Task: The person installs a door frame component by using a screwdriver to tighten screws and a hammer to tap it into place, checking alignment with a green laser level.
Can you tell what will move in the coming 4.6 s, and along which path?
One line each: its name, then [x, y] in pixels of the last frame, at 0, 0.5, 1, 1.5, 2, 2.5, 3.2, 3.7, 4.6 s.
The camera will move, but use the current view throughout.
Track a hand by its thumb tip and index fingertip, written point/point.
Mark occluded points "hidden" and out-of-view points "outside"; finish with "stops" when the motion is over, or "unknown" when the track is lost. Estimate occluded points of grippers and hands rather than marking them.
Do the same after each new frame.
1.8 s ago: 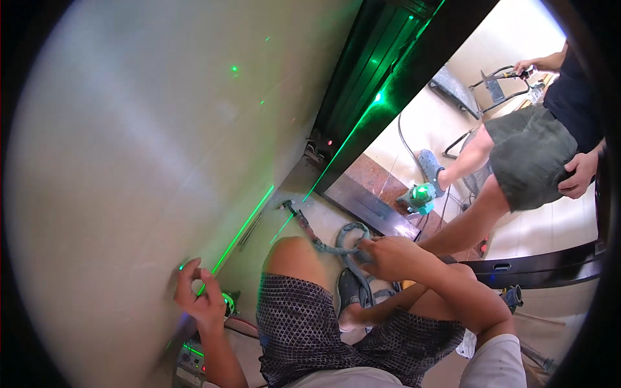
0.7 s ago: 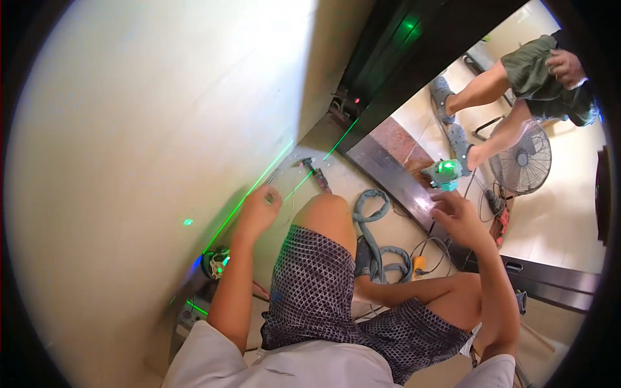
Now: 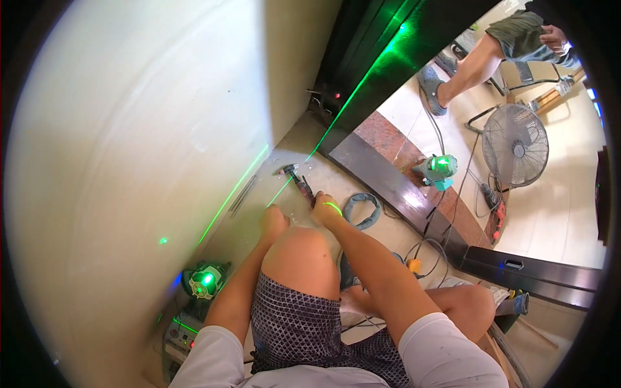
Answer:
welding torch with blue-sleeved hose: [303, 186] [350, 220] [534, 290] [568, 242] [439, 204] [384, 238] [275, 264] [322, 186] [373, 212]
thin metal filler wire: hidden [209, 174] [154, 127] [142, 114] hidden hidden hidden hidden hidden
left hand: [283, 214]/[277, 214] [228, 196]/[227, 193] [142, 155]/[142, 154] [124, 155]/[124, 154] unknown
right hand: [310, 207]/[320, 199] [342, 227]/[356, 235] [489, 281]/[494, 296] [495, 241]/[465, 265] [377, 239]/[358, 250] [323, 248]/[335, 264] [233, 314]/[238, 335] [221, 288]/[226, 326] [256, 245]/[258, 255]

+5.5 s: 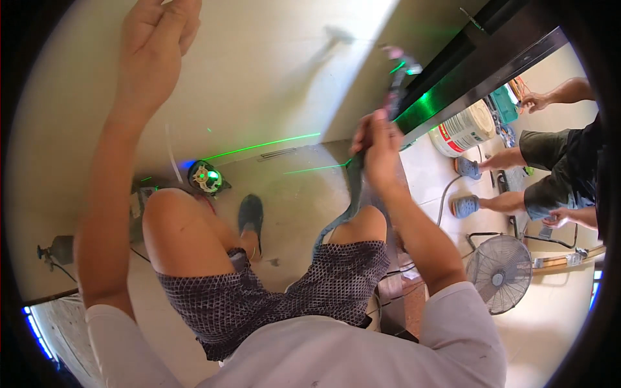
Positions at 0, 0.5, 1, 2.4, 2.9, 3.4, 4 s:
welding torch with blue-sleeved hose: [392, 100] [315, 186] [317, 184] hidden hidden [457, 363] [488, 325]
thin metal filler wire: [170, 144] outside [245, 12] hidden hidden [452, 318] hidden
left hand: outside outside [213, 21]/[223, 5] [345, 241]/[346, 249] [423, 322]/[423, 325] [443, 341]/[424, 362] [479, 302]/[470, 330]
right hand: [377, 115]/[362, 128] [317, 185]/[307, 192] [315, 181]/[310, 189] [413, 278]/[411, 275] outside/[457, 373] unknown

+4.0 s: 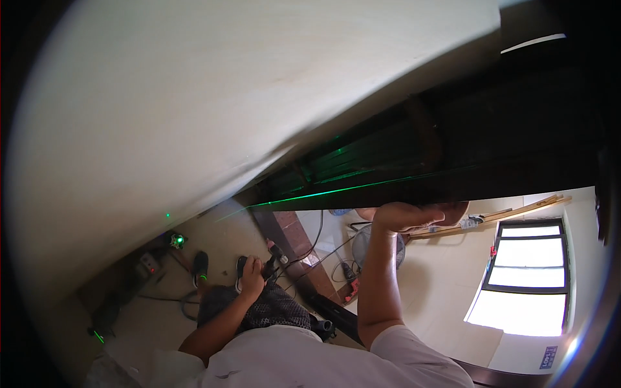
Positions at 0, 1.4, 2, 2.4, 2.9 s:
welding torch with blue-sleeved hose: [270, 267] [283, 266] [299, 268] [295, 277] [302, 283]
thin metal filler wire: hidden [272, 244] [286, 236] [286, 243] [290, 248]
left hand: [261, 259]/[263, 267] [272, 254]/[274, 262] [285, 251]/[289, 257] [284, 257]/[287, 264] [287, 262]/[290, 270]
right hand: [422, 216]/[449, 197] [440, 213]/[460, 196] [438, 215]/[462, 197] [442, 222]/[462, 200] [447, 220]/[464, 198]

